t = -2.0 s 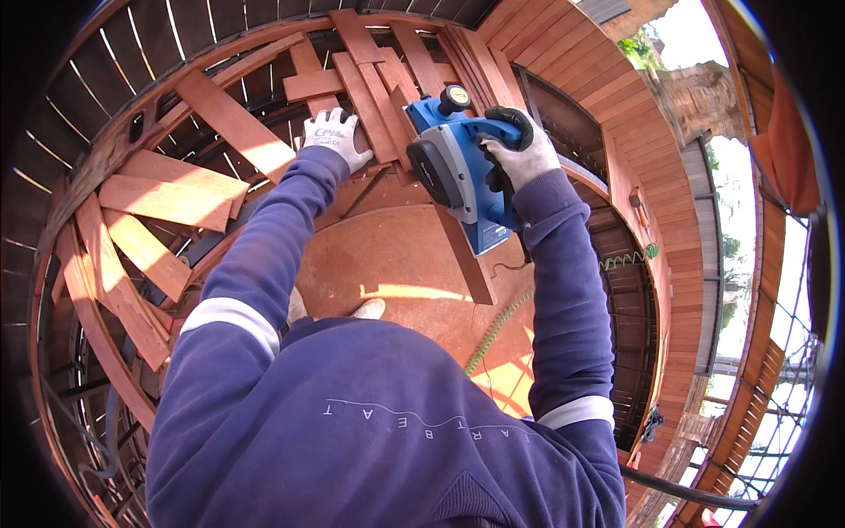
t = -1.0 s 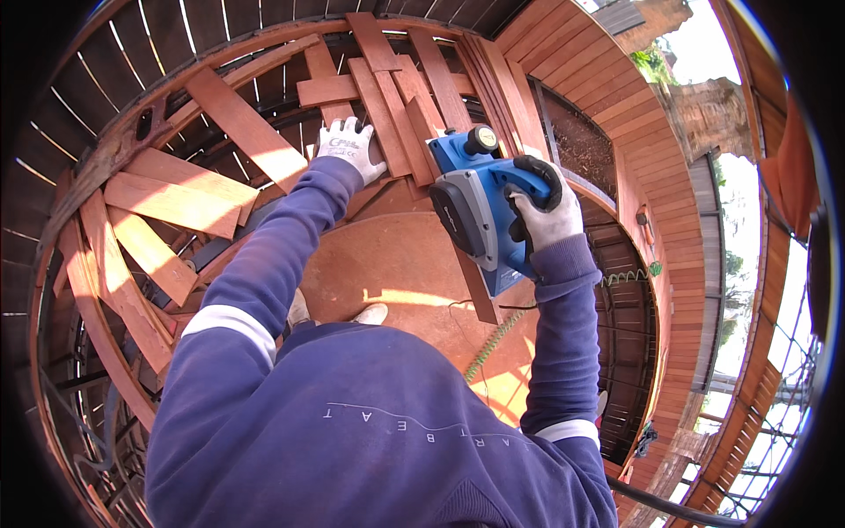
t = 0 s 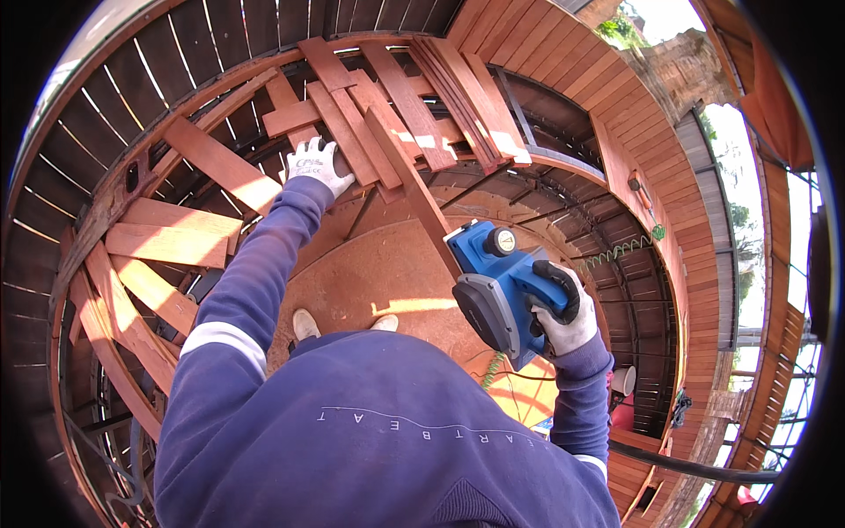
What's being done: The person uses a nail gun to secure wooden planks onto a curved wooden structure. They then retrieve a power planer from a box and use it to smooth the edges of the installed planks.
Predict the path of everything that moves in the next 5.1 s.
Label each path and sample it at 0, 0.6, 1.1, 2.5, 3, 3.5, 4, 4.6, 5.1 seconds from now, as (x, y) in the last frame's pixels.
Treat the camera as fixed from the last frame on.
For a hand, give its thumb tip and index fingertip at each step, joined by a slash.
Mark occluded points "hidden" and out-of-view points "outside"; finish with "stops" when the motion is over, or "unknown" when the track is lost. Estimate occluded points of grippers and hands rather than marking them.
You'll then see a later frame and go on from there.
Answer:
blue electric planer: (504, 293) (496, 280) (503, 292) (521, 324) (477, 255) (494, 272) (521, 322) (466, 228) (462, 216)
left hand: (349, 176)/(331, 144) (379, 175)/(371, 145) (489, 244)/(491, 206) (332, 167)/(304, 139) (335, 168)/(306, 143) (333, 162)/(305, 141) (332, 164)/(304, 143) (336, 165)/(308, 145) (333, 159)/(307, 140)
right hand: (538, 311)/(544, 271) (517, 298)/(529, 252) (514, 296)/(528, 248) (550, 347)/(557, 306) (506, 259)/(512, 218) (524, 276)/(528, 236) (555, 347)/(559, 307) (496, 220)/(501, 183) (486, 200)/(491, 168)

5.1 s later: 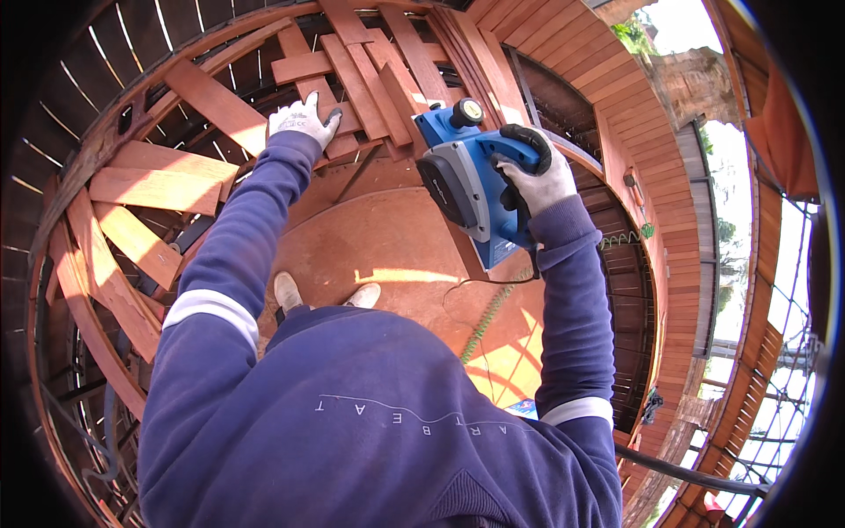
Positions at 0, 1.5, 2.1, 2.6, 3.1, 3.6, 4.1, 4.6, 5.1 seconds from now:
blue electric planer: (474, 180) (484, 211) (516, 275) (459, 154) (514, 271) (491, 219) (441, 116) (523, 297) (478, 192)
right hand: (500, 166)/(508, 136) (510, 210)/(516, 171) (551, 301)/(558, 259) (487, 130)/(492, 104) (551, 288)/(555, 246) (525, 228)/(532, 187) (460, 89)/(466, 69) (551, 324)/(563, 282) (511, 193)/(519, 154)

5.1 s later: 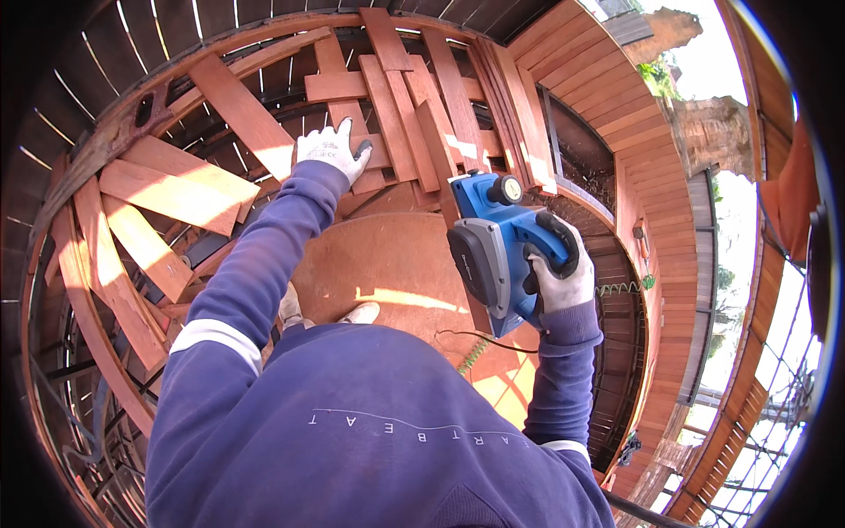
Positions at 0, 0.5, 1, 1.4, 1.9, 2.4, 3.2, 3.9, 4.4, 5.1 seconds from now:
blue electric planer: (499, 251) (467, 171) (522, 356) (501, 264) (474, 186) (510, 304) (496, 188) (461, 394) (433, 405) (480, 360)
reddish wooden plank: (446, 185) (446, 185) (446, 185) (446, 185) (446, 185) (446, 185) (446, 185) (483, 236) (618, 28) (697, 218)
left hand: (365, 146)/(343, 120) (367, 143)/(345, 115) (365, 143)/(343, 117) (366, 145)/(344, 119) (368, 140)/(347, 116) (367, 145)/(346, 119) (367, 142)/(345, 116) (465, 284)/(475, 279) outside (639, 193)/(651, 192)
right hand: (531, 256)/(545, 220) (489, 146)/(504, 120) (543, 385)/(561, 350) (533, 274)/(548, 236) (500, 162)/(510, 138) (542, 329)/(553, 288) (541, 168)/(543, 150) (478, 386)/(487, 383) (429, 396)/(434, 399) (480, 360)/(487, 363)

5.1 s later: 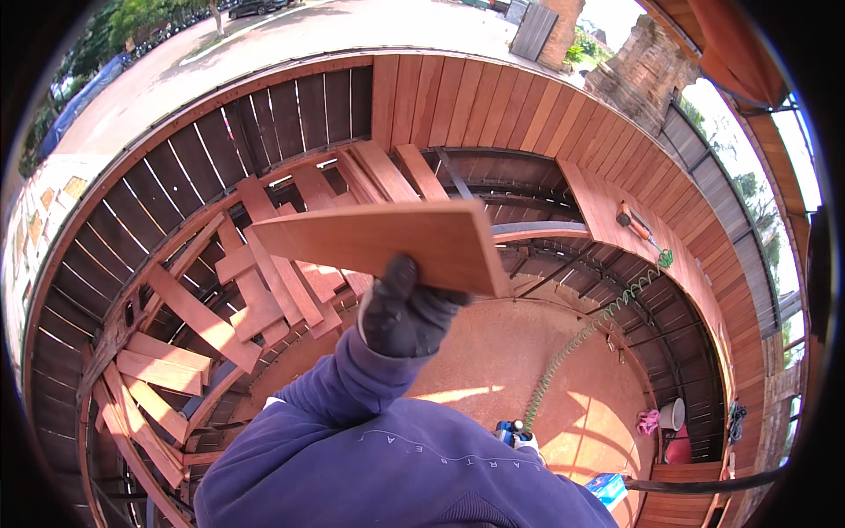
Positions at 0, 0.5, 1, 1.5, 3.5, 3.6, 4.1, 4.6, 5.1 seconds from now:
blue electric planer: (511, 434) (519, 420) (529, 403) (539, 383) (551, 353) (550, 352) (557, 355) (558, 370) (532, 380)
reddish wooden plank: (389, 242) (439, 257) (452, 286) (471, 279) (587, 316) (583, 313) (320, 292) (286, 282) (355, 309)
left hand: (377, 252)/(407, 232) (462, 340)/(459, 313) (436, 350)/(415, 300) (431, 252)/(412, 223) (534, 269)/(514, 255) (532, 274)/(512, 260) (298, 268)/(289, 266) (259, 257)/(235, 250) (538, 347)/(523, 313)
right hand: (510, 435)/(521, 434) (514, 420)/(524, 415) (516, 418)/(523, 411) (556, 374)/(563, 366) (592, 352)/(580, 329) (592, 351)/(580, 328) (580, 340)/(583, 327) (572, 370)/(576, 353) (545, 381)/(552, 358)

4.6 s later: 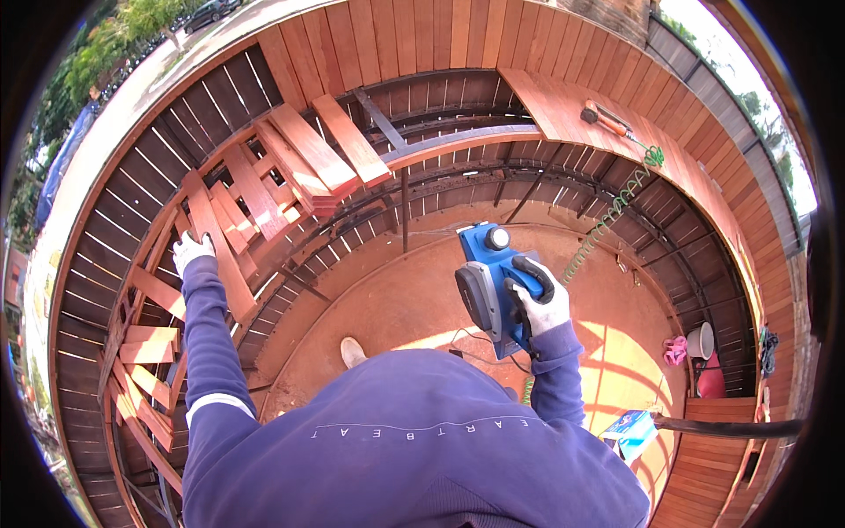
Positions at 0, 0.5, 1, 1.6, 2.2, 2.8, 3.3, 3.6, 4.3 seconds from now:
blue electric planer: (494, 288) (454, 302) (442, 308) (454, 265) (438, 259) (436, 275) (439, 273) (441, 270) (445, 263)
reddish wooden plank: (218, 247) (206, 244) (206, 244) (213, 243) (196, 171) (294, 128) (316, 132) (333, 145) (375, 196)
left hand: (203, 234)/(185, 234) (457, 262)/(437, 226) (412, 271)/(443, 253) (238, 239)/(210, 251) (185, 150)/(195, 149) (297, 90)/(293, 104) (313, 95)/(308, 105) (326, 121)/(321, 128) (359, 208)/(364, 198)
right hand: (511, 287)/(517, 265) (463, 301)/(469, 271) (456, 315)/(455, 286) (486, 279)/(487, 252) (502, 251)/(497, 214) (493, 263)/(475, 230) (495, 262)/(480, 231) (494, 261)/(478, 230) (504, 256)/(489, 227)

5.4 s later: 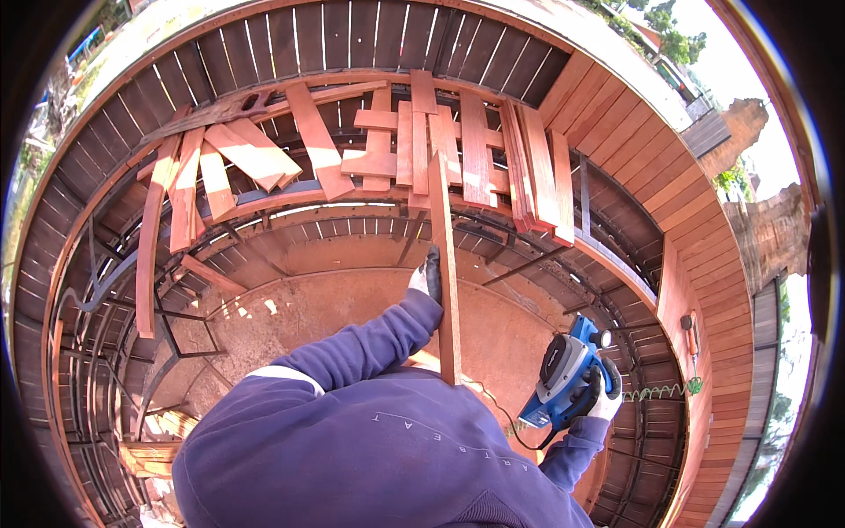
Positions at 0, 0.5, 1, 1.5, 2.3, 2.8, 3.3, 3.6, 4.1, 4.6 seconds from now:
blue electric planer: (565, 375) (565, 387) (512, 374) (467, 360) (454, 250) (448, 180) (524, 238) (529, 390) hidden hidden
reddish wooden plank: (446, 264) (471, 241) (481, 242) (481, 242) (481, 242) (481, 242) (481, 242) (481, 242) (453, 44) (531, 172)
left hand: (431, 247)/(444, 263) (443, 213)/(460, 229) (310, 162)/(306, 157) (307, 156)/(302, 152) (307, 155)/(303, 154) (308, 157)/(303, 155) (301, 153)/(293, 141) (409, 217)/(417, 226) (433, 72)/(449, 70) (557, 194)/(559, 180)
right hand: (596, 368)/(606, 361) (600, 387)/(614, 376) (544, 403)/(568, 371) (490, 395)/(511, 368) (485, 256)/(496, 229) (470, 145)/(479, 137) (557, 215)/(566, 209) (559, 375)/(566, 370) (493, 453)/(499, 452) (487, 447)/(492, 447)

